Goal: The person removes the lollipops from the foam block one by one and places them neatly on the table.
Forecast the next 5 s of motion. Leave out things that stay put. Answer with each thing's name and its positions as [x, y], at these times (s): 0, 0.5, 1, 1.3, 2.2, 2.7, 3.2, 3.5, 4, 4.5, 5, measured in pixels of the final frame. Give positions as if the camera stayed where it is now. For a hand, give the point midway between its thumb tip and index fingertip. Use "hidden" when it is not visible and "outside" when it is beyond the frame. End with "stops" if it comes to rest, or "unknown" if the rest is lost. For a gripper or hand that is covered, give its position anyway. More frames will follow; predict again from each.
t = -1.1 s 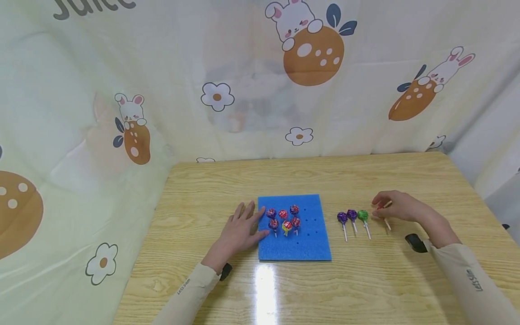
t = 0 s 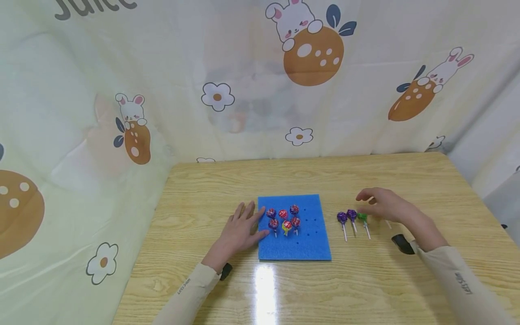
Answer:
purple lollipop: [294, 210] [294, 210] [294, 210] [294, 210] [294, 211] [294, 211] [295, 211] [296, 209] [301, 206] [303, 216] [307, 218]
right hand: [361, 203] [348, 206] [326, 209] [314, 211] [301, 209] [301, 210] [303, 209] [304, 208] [307, 203] [310, 212] [313, 214]

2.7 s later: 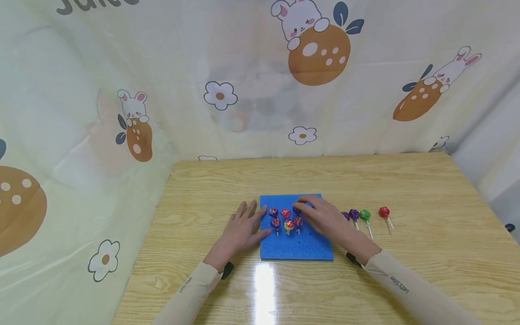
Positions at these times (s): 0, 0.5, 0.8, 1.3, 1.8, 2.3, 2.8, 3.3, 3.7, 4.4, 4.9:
purple lollipop: [297, 211] [298, 211] [299, 209] [304, 206] [306, 216] [310, 218] [320, 220] [331, 220] [340, 220] [359, 215] [372, 212]
right hand: [304, 210] [306, 209] [307, 208] [310, 203] [313, 213] [316, 214] [326, 216] [336, 215] [345, 216] [363, 210] [376, 207]

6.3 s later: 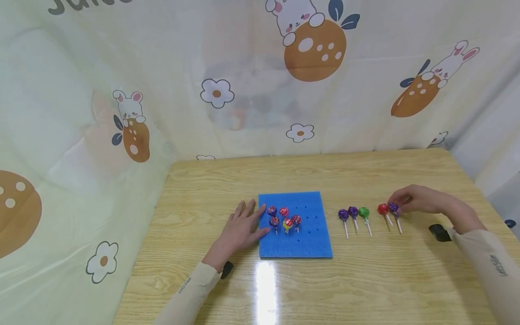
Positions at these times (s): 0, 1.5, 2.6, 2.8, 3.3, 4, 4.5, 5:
right hand: [395, 207] [389, 200] [369, 199] [366, 199] [352, 201] [330, 205] [313, 213] [305, 218]

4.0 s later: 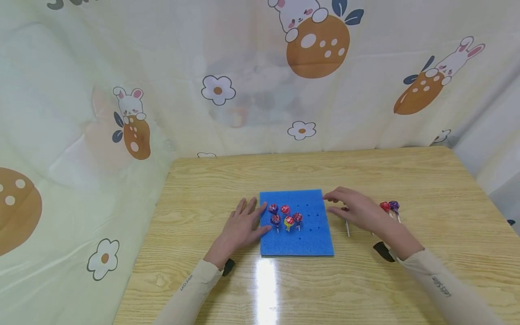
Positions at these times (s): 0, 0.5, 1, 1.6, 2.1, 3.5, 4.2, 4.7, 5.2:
purple lollipop: [298, 219] [298, 219] [297, 219] [296, 219] [297, 215] [313, 210] [340, 206] [359, 202] [378, 202]
right hand: [332, 203] [315, 211] [306, 216] [304, 217] [304, 212] [320, 205] [346, 202] [364, 197] [382, 198]

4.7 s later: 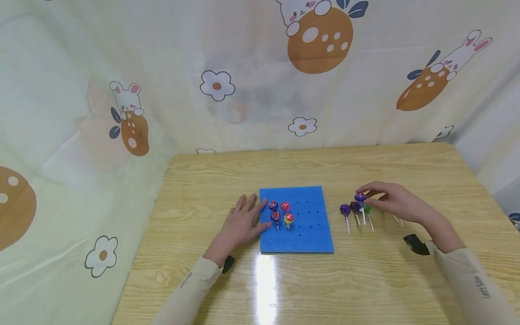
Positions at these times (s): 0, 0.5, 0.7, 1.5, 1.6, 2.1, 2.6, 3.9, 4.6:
purple lollipop: [361, 200] [378, 200] [385, 203] [406, 202] [408, 201] [408, 203] [408, 204] [404, 207] [404, 207]
right hand: [366, 196] [384, 196] [390, 196] [409, 197] [410, 197] [410, 199] [410, 199] [405, 192] [386, 188]

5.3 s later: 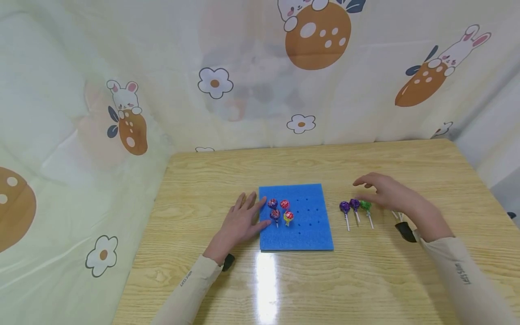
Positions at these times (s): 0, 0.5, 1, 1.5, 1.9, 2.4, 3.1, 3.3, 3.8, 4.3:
pink and red lollipop: [284, 206] [284, 206] [284, 206] [284, 206] [285, 205] [285, 205] [293, 197] [295, 200] [302, 204] [316, 205]
right hand: [359, 190] [337, 194] [318, 198] [300, 201] [294, 204] [292, 204] [299, 197] [302, 200] [307, 203] [322, 204]

